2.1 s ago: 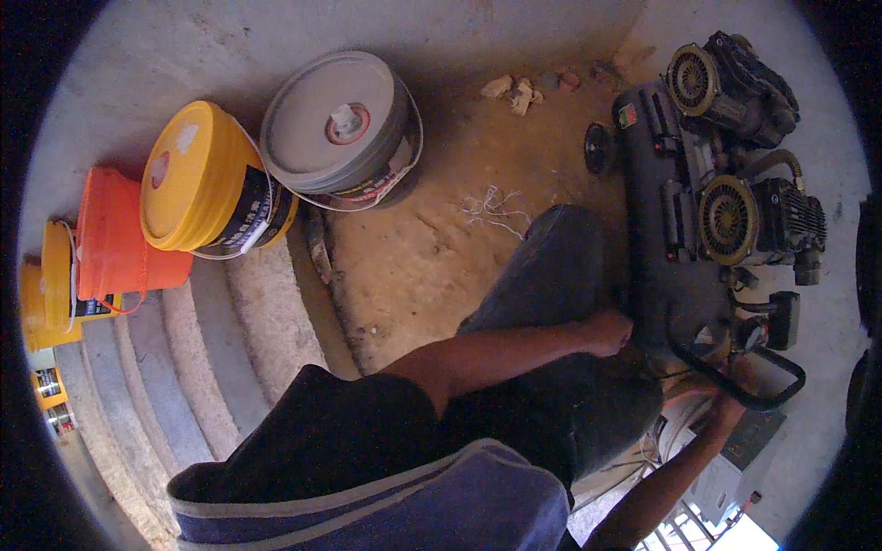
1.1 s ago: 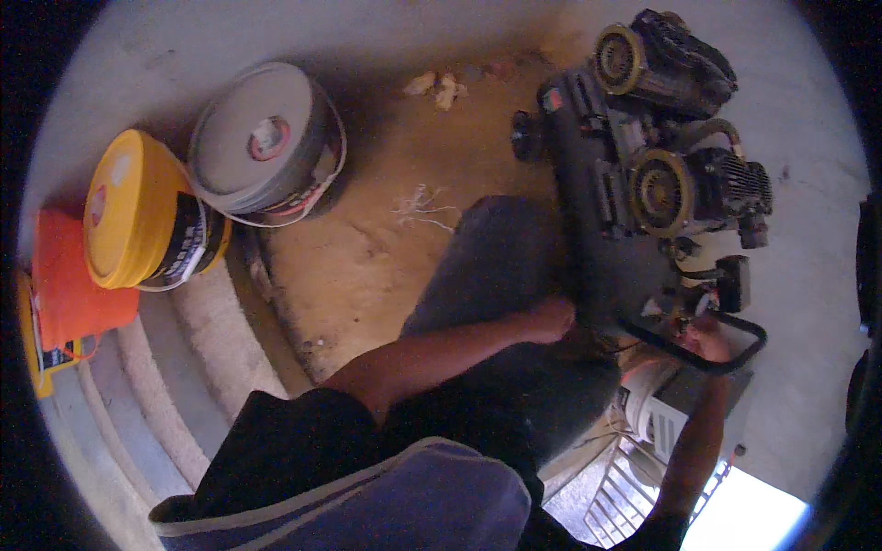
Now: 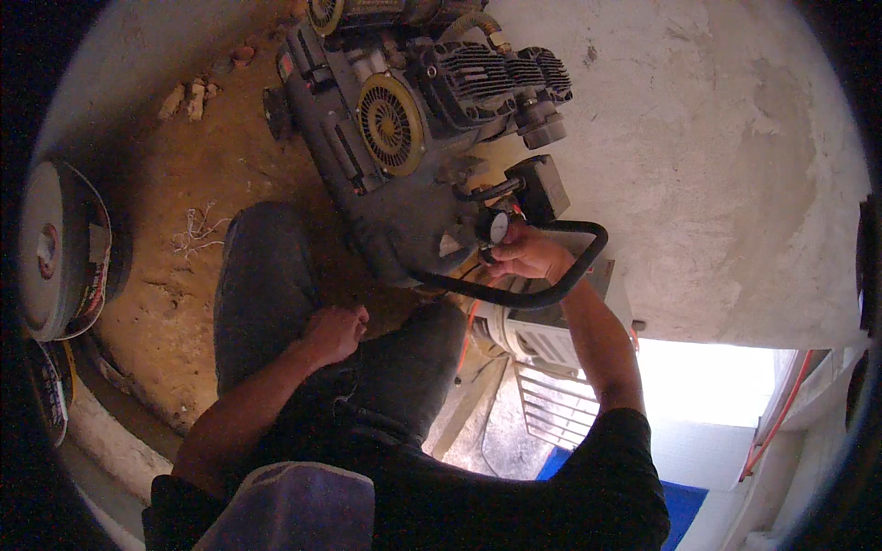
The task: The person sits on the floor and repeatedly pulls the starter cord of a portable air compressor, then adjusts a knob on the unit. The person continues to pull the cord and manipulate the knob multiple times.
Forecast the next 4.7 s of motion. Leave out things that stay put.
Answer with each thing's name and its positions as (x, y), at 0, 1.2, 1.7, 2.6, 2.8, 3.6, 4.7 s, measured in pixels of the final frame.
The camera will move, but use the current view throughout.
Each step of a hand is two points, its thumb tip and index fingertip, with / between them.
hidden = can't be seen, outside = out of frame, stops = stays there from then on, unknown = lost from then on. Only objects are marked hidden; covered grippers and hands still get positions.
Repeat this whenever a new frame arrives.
small black wrench: (488, 256) (490, 255) (490, 251) (477, 255) (477, 255) (471, 255) (470, 252)
left hand: (362, 329)/(362, 321) (363, 329)/(362, 319) (362, 328)/(361, 318) (353, 325)/(355, 315) (352, 322)/(353, 313) (346, 318)/(345, 309) (345, 319)/(345, 309)

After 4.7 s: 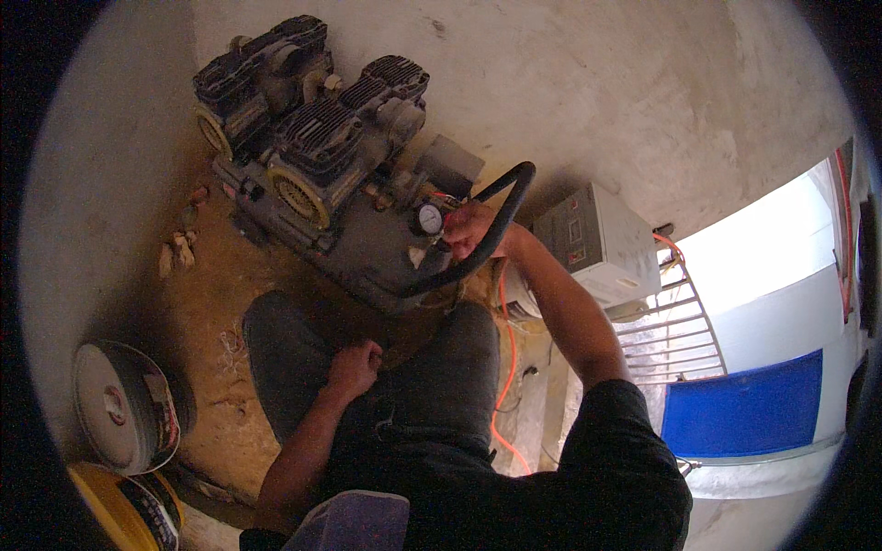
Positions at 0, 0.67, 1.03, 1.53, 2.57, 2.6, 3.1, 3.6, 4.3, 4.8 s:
left hand: (376, 360)/(374, 352) (376, 359)/(374, 352) (375, 359)/(373, 352) (376, 357)/(376, 350) (410, 257)/(403, 247) (430, 237)/(421, 225) (482, 194)/(472, 179) stops
right hand: (445, 239)/(452, 238) (442, 237)/(454, 237) (441, 237)/(439, 237) (443, 238)/(451, 239) (417, 230)/(418, 234) (417, 230)/(417, 233) (402, 234)/(400, 235) (410, 230)/(413, 230) (425, 223)/(418, 230) (420, 230)/(417, 236)

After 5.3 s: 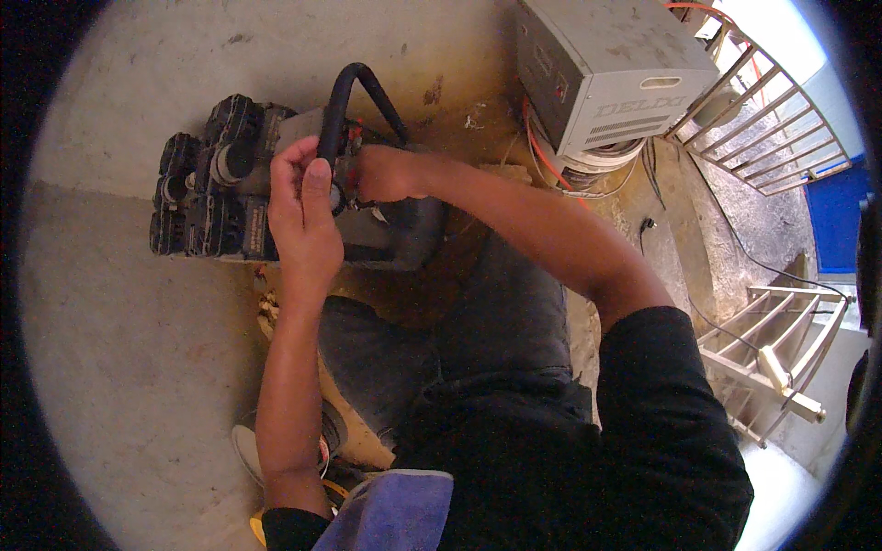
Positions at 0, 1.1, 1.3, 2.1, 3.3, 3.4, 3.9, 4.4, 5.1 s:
small black wrench: hidden hidden hidden (367, 196) (367, 200) (371, 194) (381, 194) (391, 194) (398, 193)
right hand: (362, 191)/(367, 194) (363, 196)/(357, 194) (358, 197)/(353, 195) (371, 187)/(374, 194) (367, 185)/(370, 194) (374, 168)/(377, 178) (377, 213)/(373, 205) (407, 204)/(409, 195) (427, 197)/(431, 192)

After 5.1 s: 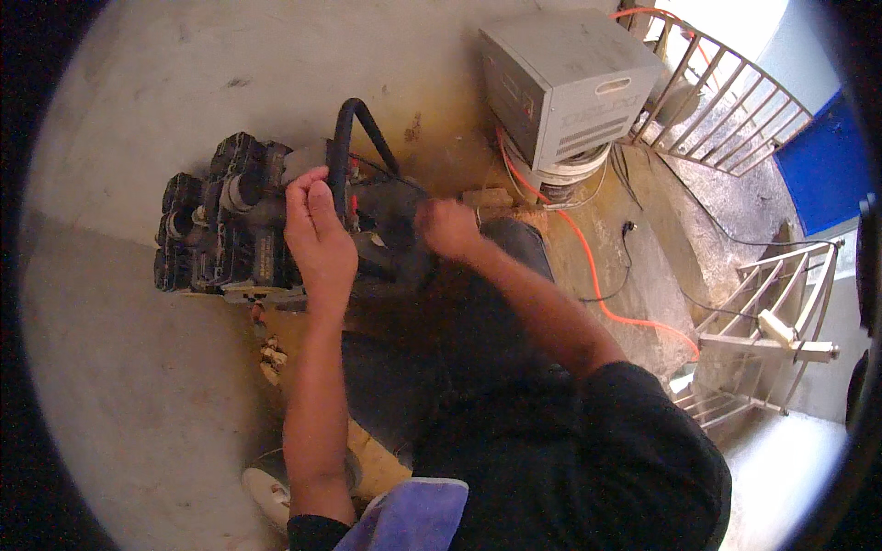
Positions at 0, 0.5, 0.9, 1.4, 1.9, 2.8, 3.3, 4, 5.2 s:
small black wrench: (393, 220) (397, 217) (394, 229) (375, 193) (379, 176) (374, 234) (372, 214) (392, 223) (375, 240)
right hand: (421, 221)/(423, 217) (424, 192)/(424, 205) (413, 249)/(420, 255) (382, 201)/(395, 195) (395, 166)/(410, 172) (392, 250)/(402, 255) (387, 204)/(401, 205) (412, 227)/(418, 229) (388, 251)/(392, 264)

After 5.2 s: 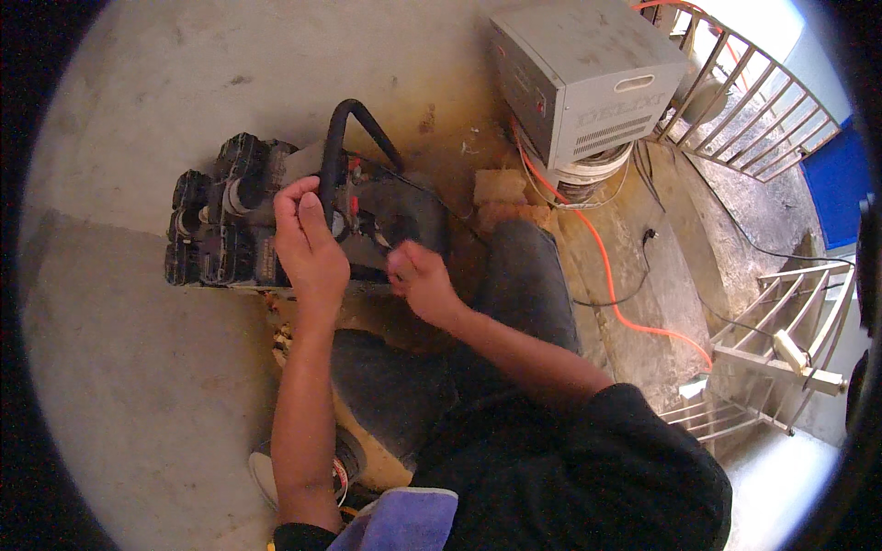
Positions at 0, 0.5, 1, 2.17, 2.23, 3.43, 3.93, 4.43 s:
small black wrench: (380, 241) (370, 227) (381, 249) (382, 230) (383, 225) (464, 245) (492, 295) (480, 340)
left hand: (309, 193)/(315, 183) (295, 197)/(301, 186) (309, 193)/(315, 181) (309, 193)/(315, 182) (311, 192)/(316, 181) (314, 193)/(310, 179) (478, 306)/(472, 301) (476, 352)/(467, 342)
right hand: (393, 252)/(397, 265) (392, 234)/(401, 234) (390, 268)/(411, 270) (402, 246)/(393, 249) (408, 231)/(401, 233) (478, 261)/(475, 258) (511, 309)/(510, 304) (493, 352)/(492, 348)

